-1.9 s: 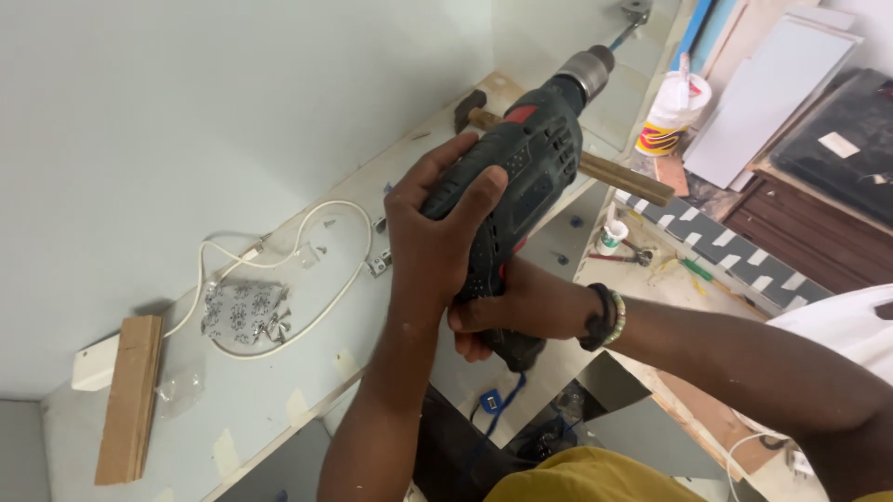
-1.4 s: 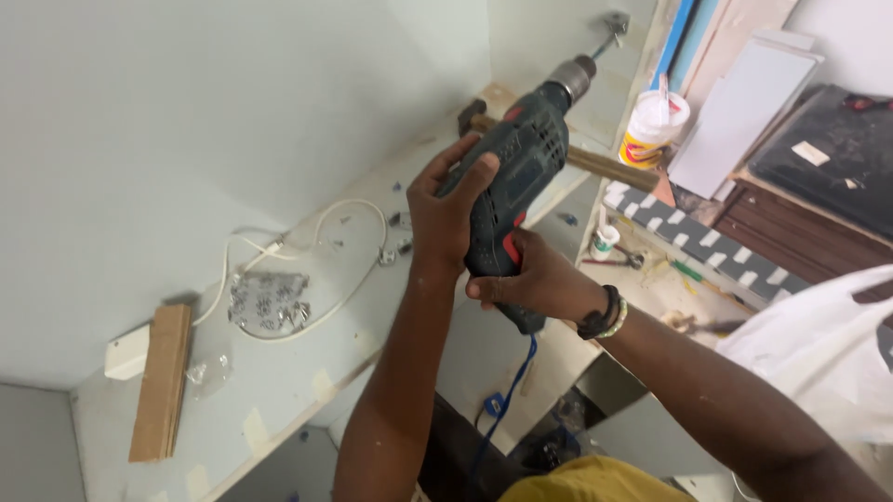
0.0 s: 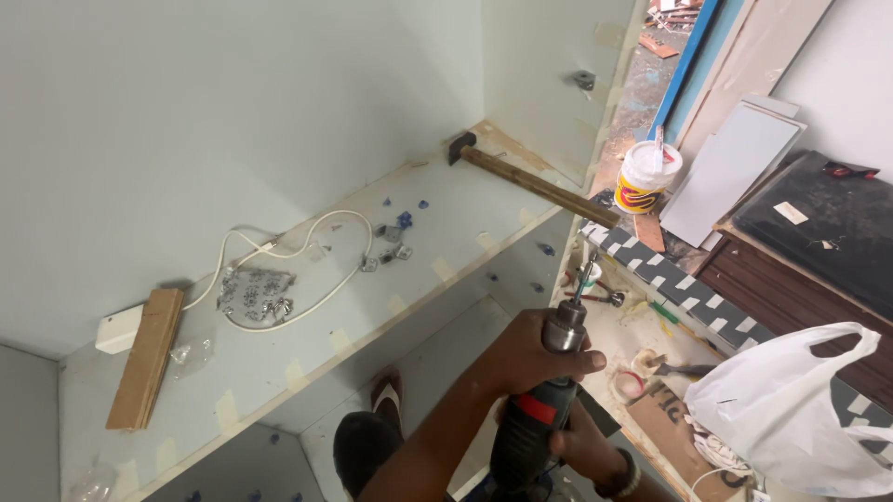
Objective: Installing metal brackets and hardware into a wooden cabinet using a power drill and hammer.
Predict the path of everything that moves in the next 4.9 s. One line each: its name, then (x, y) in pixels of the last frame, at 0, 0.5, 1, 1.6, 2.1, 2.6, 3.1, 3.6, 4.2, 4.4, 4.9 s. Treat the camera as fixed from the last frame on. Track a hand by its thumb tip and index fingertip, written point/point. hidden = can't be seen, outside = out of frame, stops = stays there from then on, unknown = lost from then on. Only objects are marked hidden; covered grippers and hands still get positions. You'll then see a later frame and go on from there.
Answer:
dark green power drill: (536, 416) (478, 317) (310, 245) (298, 188) (292, 193) (287, 186) (289, 216) (313, 231) (308, 251) stops
small metal bracket: (403, 252) (403, 252) (403, 252) (403, 252) (403, 252) (403, 252) (403, 252) (403, 252) (428, 235) (429, 227) (431, 208)
left hand: (594, 364)/(581, 349) (478, 403)/(488, 388) (298, 301)/(325, 284) (275, 242)/(301, 246) (274, 251)/(302, 265) (269, 245)/(305, 253) (274, 266)/(312, 263) (293, 288)/(302, 293) (263, 312)/(263, 318) (263, 323)/(261, 320) (309, 333)/(308, 331)
right hand: (555, 448)/(517, 391) (523, 345)/(477, 317) (413, 232)/(411, 217) (450, 201)/(451, 188) (443, 185)/(443, 179) (439, 208)/(438, 195) (433, 198)/(425, 179) (444, 200)/(429, 181) (429, 242)/(422, 228) (429, 213)/(432, 204) (431, 209)/(431, 200)

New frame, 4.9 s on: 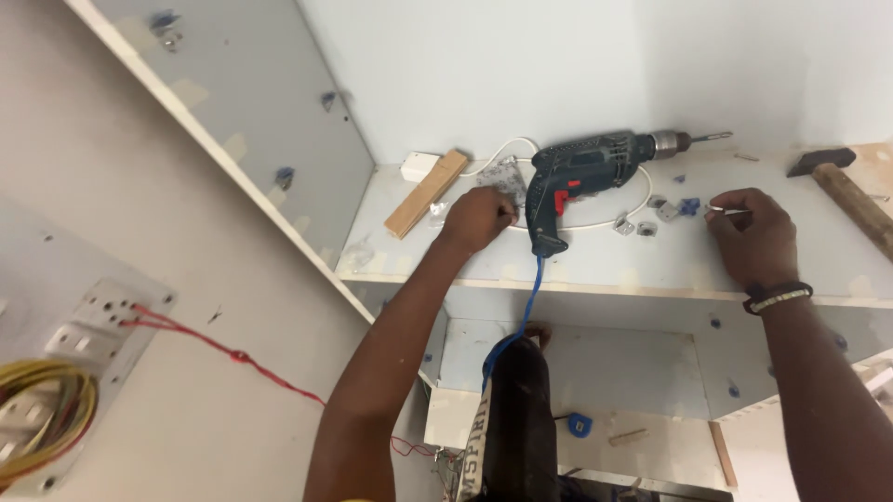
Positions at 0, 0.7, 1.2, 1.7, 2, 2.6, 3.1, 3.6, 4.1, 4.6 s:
small metal bracket: (712, 213) (689, 218) (698, 218) stops
left hand: (513, 219)/(513, 218) (667, 198)/(670, 192) (695, 194)/(690, 191) (706, 195)/(693, 200) (702, 187)/(690, 193) (651, 163)/(649, 161) (579, 202)/(530, 144) (575, 201)/(540, 144) (574, 199)/(536, 142) (575, 190)/(536, 141)
right hand: (708, 215)/(716, 208) (694, 220)/(691, 212) (710, 213)/(718, 196) (697, 207)/(703, 197) (715, 204)/(714, 194) (728, 198)/(725, 200) (740, 153)/(732, 154) (729, 158)/(722, 160) (728, 153)/(716, 161) (731, 170)/(720, 170)

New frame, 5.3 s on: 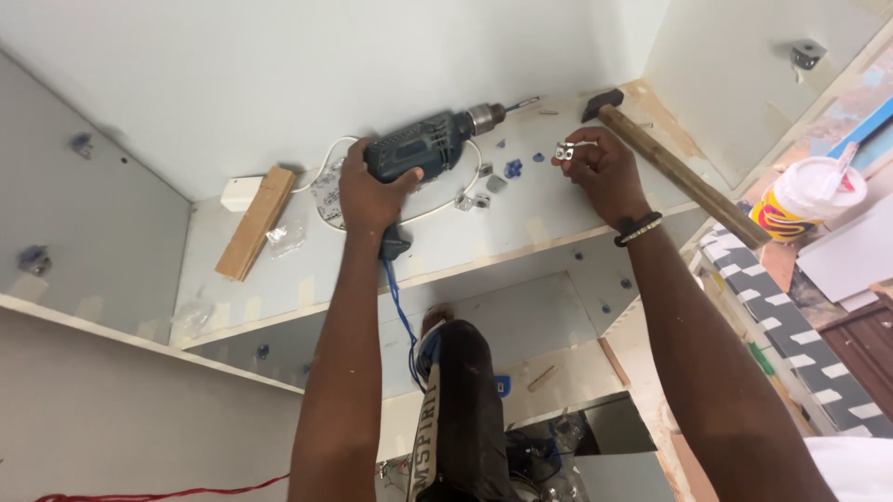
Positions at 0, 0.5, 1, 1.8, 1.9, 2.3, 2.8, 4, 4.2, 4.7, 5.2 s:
dark green power drill: (416, 149) (414, 152) (412, 147) (457, 131) stops
small metal bracket: (564, 152) (570, 153) (594, 150) (602, 242) (602, 250) (601, 296) (579, 334) (592, 329) stops
silver screw: (646, 125) (646, 125) (646, 125) (646, 125) (646, 125) hidden hidden hidden (622, 312) (599, 320) hidden
left hand: (422, 173)/(369, 141) (423, 174)/(371, 142) (417, 173)/(365, 141) (595, 269)/(604, 245) (594, 273)/(601, 254) (593, 311)/(595, 299) (577, 346)/(573, 345) (595, 344)/(599, 340) (601, 348)/(605, 340) (600, 353)/(605, 338) (600, 356)/(606, 340)
right hand: (565, 163)/(568, 143) (574, 161)/(578, 144) (605, 160)/(600, 157) (635, 252)/(610, 269) (637, 263)/(616, 281) (614, 322)/(600, 326) (675, 456)/(667, 455) (784, 213)/(764, 193) (652, 345)/(644, 331) (613, 346)/(610, 333) (613, 345)/(614, 337)

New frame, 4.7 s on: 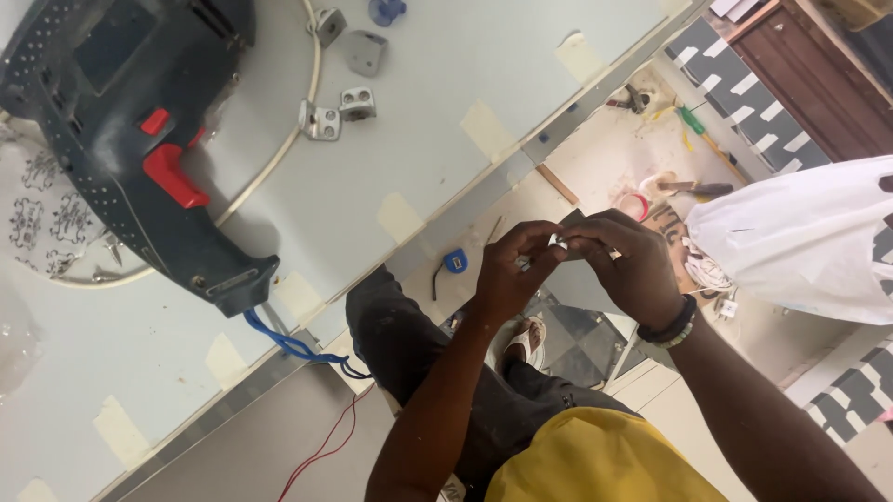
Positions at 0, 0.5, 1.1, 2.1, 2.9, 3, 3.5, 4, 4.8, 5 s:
left hand: (560, 252)/(557, 229) (562, 257)/(559, 231) (562, 260)/(559, 234) (561, 264)/(559, 237) (563, 270)/(559, 247) (565, 271)/(560, 245) (561, 264)/(562, 234) (567, 271)/(565, 241) (542, 242)/(551, 226) (539, 237)/(548, 219)
right hand: (579, 245)/(570, 232) (577, 242)/(573, 232) (575, 241)/(574, 235) (575, 246)/(573, 237) (568, 253)/(566, 244) (570, 252)/(570, 247) (580, 252)/(582, 242) (581, 263)/(581, 255) (559, 246)/(562, 249) (565, 242)/(564, 243)

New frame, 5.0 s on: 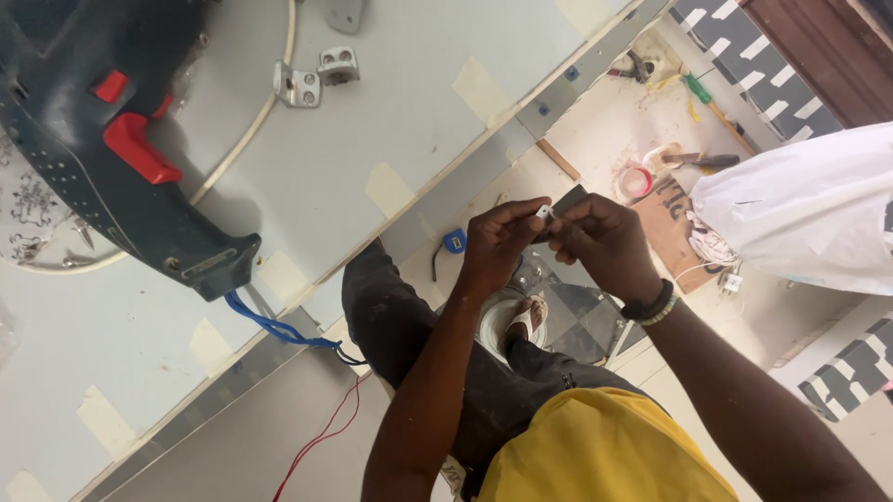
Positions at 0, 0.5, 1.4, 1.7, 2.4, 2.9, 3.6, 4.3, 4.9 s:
small metal bracket: (544, 213) (592, 184) (597, 189) (577, 199) (574, 199) (575, 195) (579, 203) (579, 190) (575, 203)
left hand: (537, 218)/(546, 200) (586, 196)/(594, 173) (584, 192)/(589, 180) (571, 192)/(578, 194) (569, 193)/(574, 196) (569, 197)/(578, 184) (572, 202)/(584, 192) (569, 194)/(577, 183) (567, 205)/(568, 204)
right hand: (563, 223)/(563, 225) (613, 192)/(610, 186) (608, 192)/(604, 201) (594, 200)/(588, 204) (588, 209)/(586, 202) (591, 196)/(593, 192) stops

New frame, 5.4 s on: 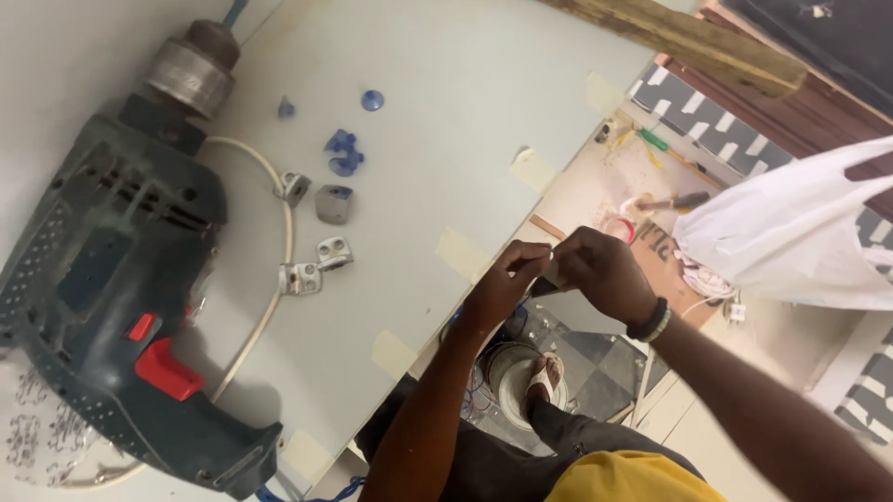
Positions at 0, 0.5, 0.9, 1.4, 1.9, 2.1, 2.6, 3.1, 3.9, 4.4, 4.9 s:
dark green power drill: (105, 276) (105, 276) (105, 276) (105, 276) (105, 276) (105, 276) (105, 276) (105, 276) (105, 276) (97, 291) (137, 266)
small metal bracket: (550, 257) (572, 266) (566, 262) (563, 272) (567, 265) (566, 260) (557, 265) (547, 300) (456, 211) (388, 145) (468, 45)
silver screw: hidden hidden hidden hidden hidden hidden (568, 261) (561, 281) hidden hidden (453, 117)
small silver screw: outside outside outside outside outside outside outside outside outside outside (267, 24)
left hand: (545, 261)/(546, 252) (565, 276)/(565, 271) (563, 267)/(560, 262) (555, 263)/(555, 261) (563, 275)/(560, 267) (559, 269)/(560, 262) (551, 274)/(551, 269) (540, 295)/(544, 287) (407, 130)/(399, 125) (90, 375)/outside (202, 352)/(173, 349)
right hand: (566, 255)/(562, 258) (578, 258)/(582, 272) (574, 254)/(573, 269) (580, 270)/(573, 256) (577, 255)/(583, 281) (576, 260)/(578, 264) (578, 272)/(572, 263) (573, 291)/(567, 280) (445, 87)/(447, 56) (416, 128)/(387, 87) (470, 43)/(449, 23)

